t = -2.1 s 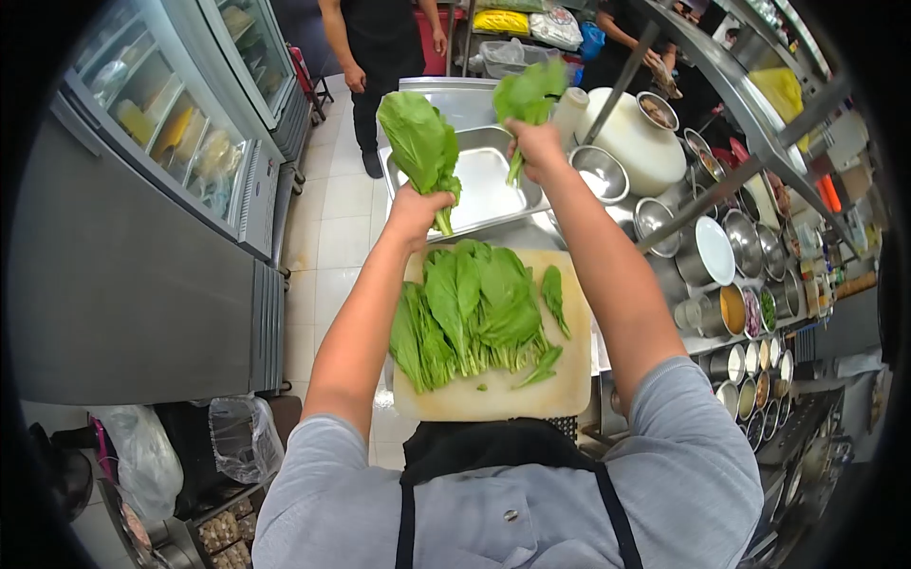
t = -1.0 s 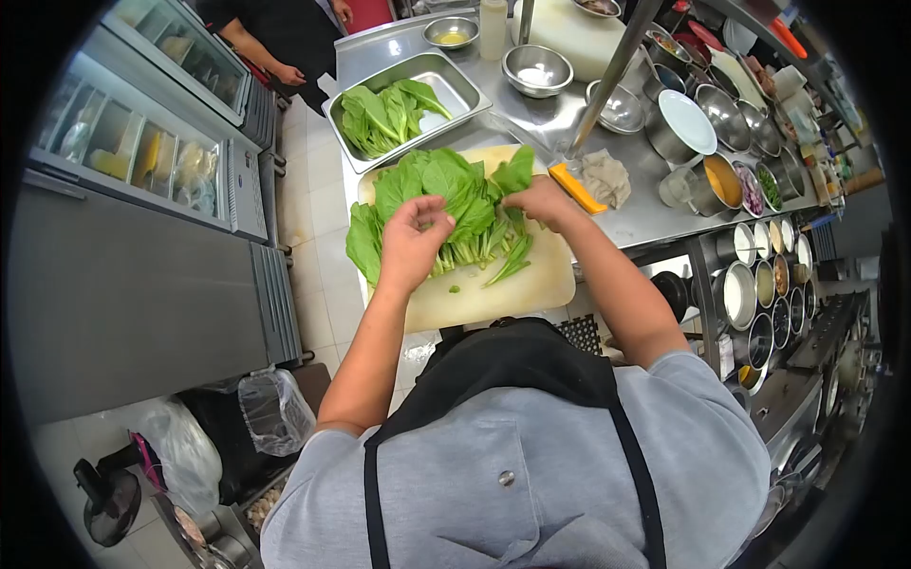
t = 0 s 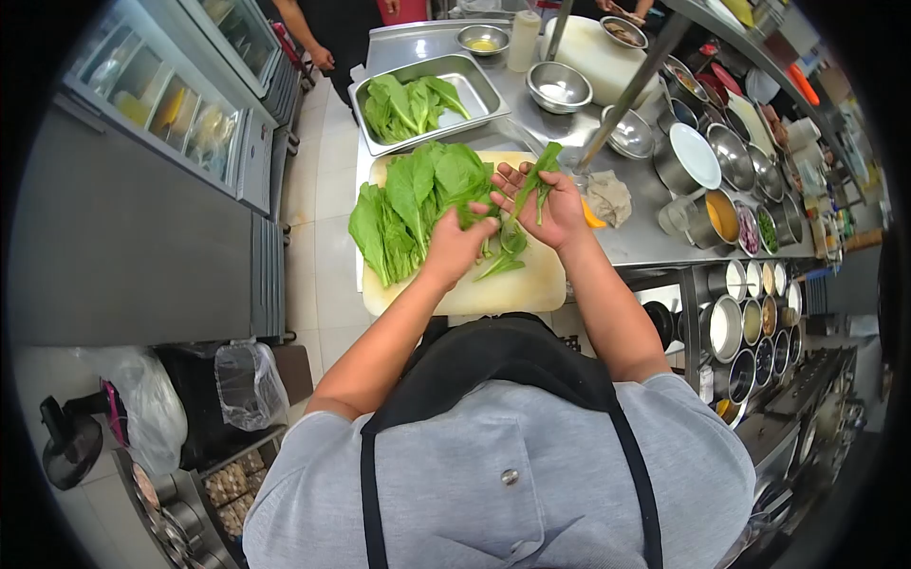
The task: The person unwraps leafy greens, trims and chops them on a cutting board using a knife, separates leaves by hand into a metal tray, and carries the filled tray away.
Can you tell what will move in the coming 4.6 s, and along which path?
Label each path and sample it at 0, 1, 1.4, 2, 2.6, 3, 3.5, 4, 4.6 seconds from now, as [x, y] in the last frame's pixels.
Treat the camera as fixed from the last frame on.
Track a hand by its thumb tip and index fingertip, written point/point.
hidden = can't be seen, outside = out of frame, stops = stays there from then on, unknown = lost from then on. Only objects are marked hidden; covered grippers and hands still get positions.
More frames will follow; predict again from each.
single narrow green leaf: [538, 171] [352, 133] [378, 124] [372, 137] [346, 141] [378, 103] hidden hidden hidden
handful of long leafy greens: hidden hidden hidden hidden hidden hidden hidden [470, 189] [515, 182]
left hand: [487, 220]/[483, 213] [386, 149]/[384, 156] [408, 152]/[406, 157] [410, 163]/[414, 165] [395, 159]/[403, 159] [305, 237]/[312, 237] [237, 326]/[236, 338] [437, 223]/[410, 182] [454, 236]/[443, 217]
right hand: [540, 172]/[519, 166] [397, 167]/[403, 163] [424, 153]/[427, 166] [427, 167]/[428, 174] [384, 147]/[391, 151] [380, 99]/[415, 79] [493, 124]/[501, 122] [460, 212]/[491, 182] [510, 189]/[502, 175]

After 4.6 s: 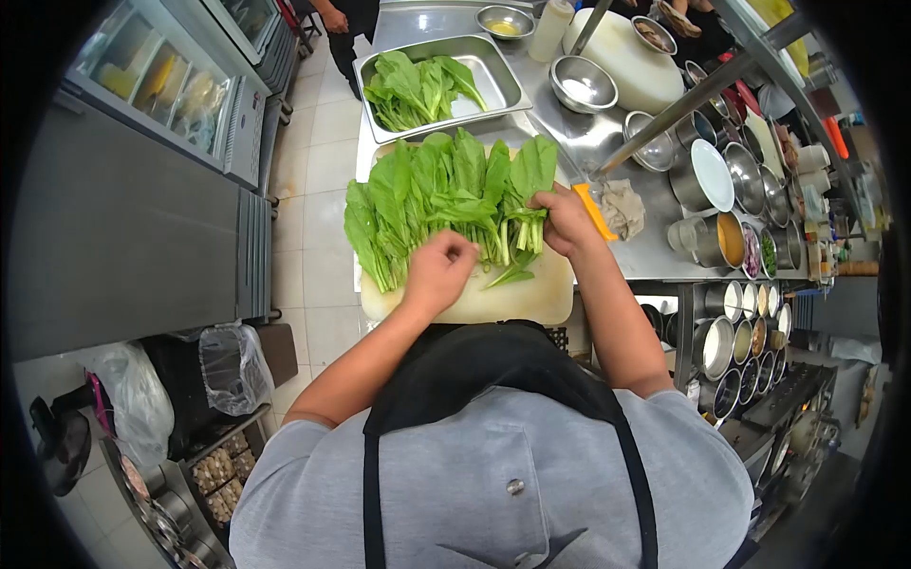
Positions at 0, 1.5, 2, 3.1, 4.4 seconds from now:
handful of long leafy greens: [531, 185] [498, 175] [518, 185] [501, 175] [453, 69]
left hand: [468, 248]/[455, 223] [510, 242]/[513, 230] [510, 226]/[512, 213] [499, 227]/[508, 225] [475, 244]/[472, 225]
right hand: [532, 201]/[523, 181] [528, 206]/[525, 189] [534, 216]/[538, 196] [505, 204]/[506, 198] [515, 232]/[530, 226]

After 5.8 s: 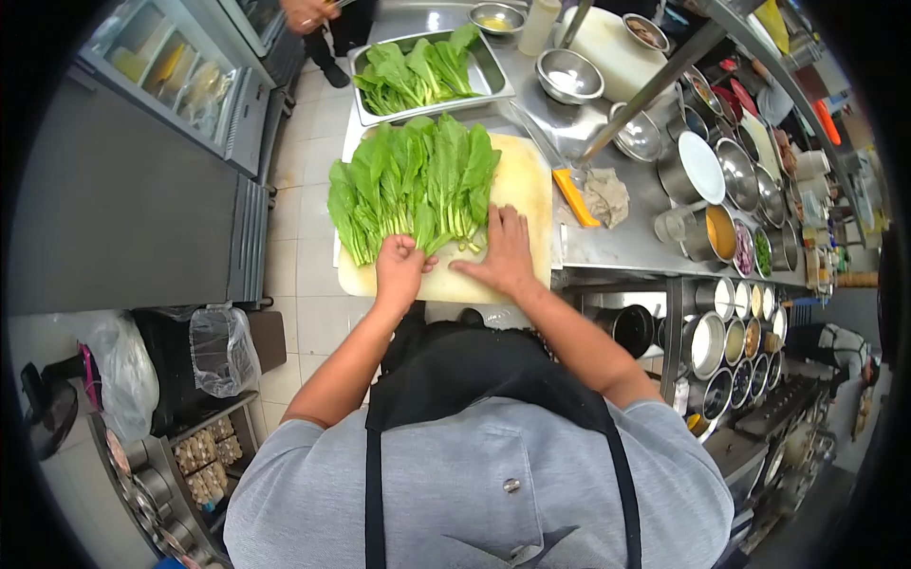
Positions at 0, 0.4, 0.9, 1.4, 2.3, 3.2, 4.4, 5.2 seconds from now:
large bunch of leafy greens: [470, 174] [470, 174] [470, 174] [470, 174] [470, 174] [500, 172] [479, 166] [510, 162]
green leaf scraps: [423, 245] [400, 293] [397, 311] [167, 405] [191, 392] hidden hidden hidden
left hand: [420, 252]/[415, 241] [416, 300]/[412, 309] [430, 305]/[442, 308] [181, 380]/[183, 370] [310, 327]/[318, 305] [466, 213]/[466, 218] [490, 203]/[480, 190] [509, 220]/[497, 193]
right hand: [459, 261]/[496, 205] [484, 244]/[493, 233] [409, 343]/[408, 331] [174, 386]/[161, 377] [422, 128]/[434, 132] [501, 214]/[487, 199] [498, 221]/[491, 213] [526, 207]/[518, 191]

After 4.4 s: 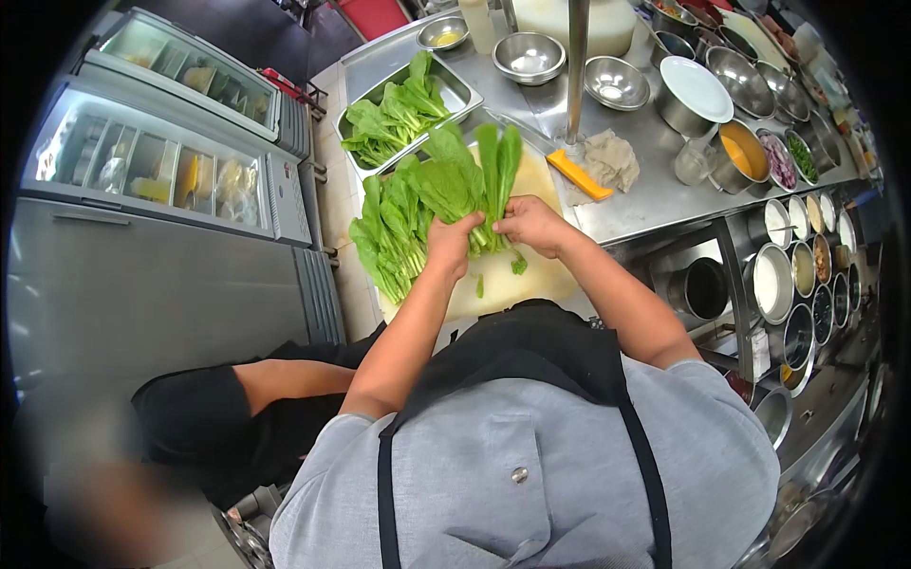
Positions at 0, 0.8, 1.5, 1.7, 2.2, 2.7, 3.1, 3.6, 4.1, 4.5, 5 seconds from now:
large bunch of leafy greens: [471, 181] [494, 167] [517, 198] [521, 196] [519, 178] [522, 166] [544, 152] [509, 149] [523, 151] [520, 155] [504, 159]
left hand: [481, 214]/[471, 205] [500, 225]/[485, 203] [496, 218]/[509, 218] [498, 219]/[515, 221] [498, 218]/[491, 211] [508, 224]/[503, 212] [472, 203]/[471, 196] [459, 192]/[464, 190] [469, 209]/[475, 198] stops
right hand: [493, 229]/[485, 223] [505, 208]/[494, 196] [510, 234]/[516, 232] [511, 232]/[521, 234] [521, 234]/[521, 237] [513, 224]/[512, 221] [524, 193]/[518, 201] [484, 210]/[486, 195] [494, 200]/[490, 190] [492, 203]/[494, 196] [493, 218]/[501, 216]

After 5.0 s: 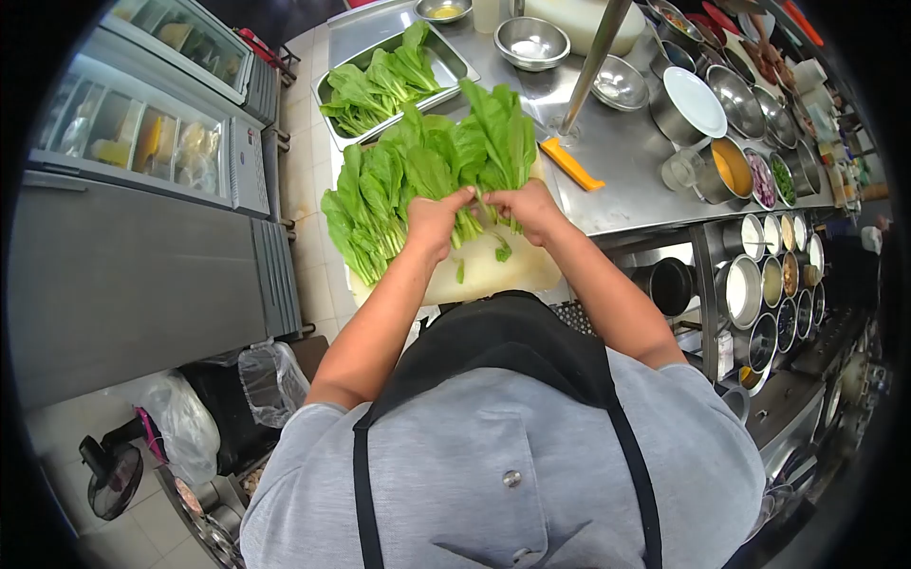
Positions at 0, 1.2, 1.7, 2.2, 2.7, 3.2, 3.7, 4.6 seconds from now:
large bunch of leafy greens: [498, 142] [494, 134] [485, 139] [498, 147] [495, 148] [482, 140] [472, 137] [493, 131]
bunch of green leaves with stalks: [434, 161] [413, 175] [418, 175] [410, 183] [397, 185] [401, 176] [422, 171] [428, 164]
left hand: [471, 188]/[467, 185] [441, 204]/[452, 195] [443, 225]/[465, 200] [447, 214]/[450, 196] [435, 208]/[434, 197] [441, 194]/[440, 203] [452, 189]/[454, 194] [447, 171]/[452, 170]
right hand: [485, 202]/[493, 201] [475, 195]/[468, 177] [467, 209]/[466, 190] [476, 214]/[472, 195] [470, 204]/[471, 189] [464, 196]/[468, 185] [460, 198]/[460, 193] [475, 192]/[473, 179]

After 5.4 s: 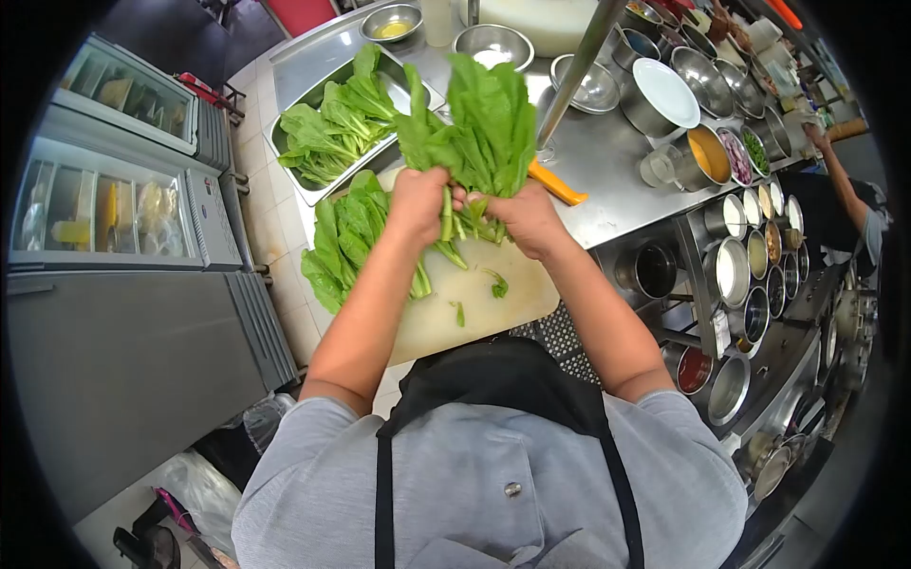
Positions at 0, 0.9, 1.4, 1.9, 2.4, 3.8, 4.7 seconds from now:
large bunch of leafy greens: [487, 135] [507, 172] [457, 196] [504, 213] [506, 221] [304, 103] [328, 116]
bunch of green leaves with stalks: [426, 142] [313, 127] [314, 141] stops
broad green leaf with stalk: hidden [428, 215] [428, 215] [428, 215] [428, 215] [428, 215] [451, 199]
left hand: [450, 163]/[455, 166] [325, 114]/[311, 125] [433, 222]/[470, 225] [431, 269]/[437, 269] [477, 257]/[470, 240] [280, 361]/[286, 358] [409, 274]/[416, 270]
right hand: [473, 196]/[468, 186] [503, 234]/[507, 227] [483, 207]/[471, 216] [518, 237]/[494, 217] [479, 234]/[458, 222] [361, 116]/[387, 100] [458, 236]/[458, 231]

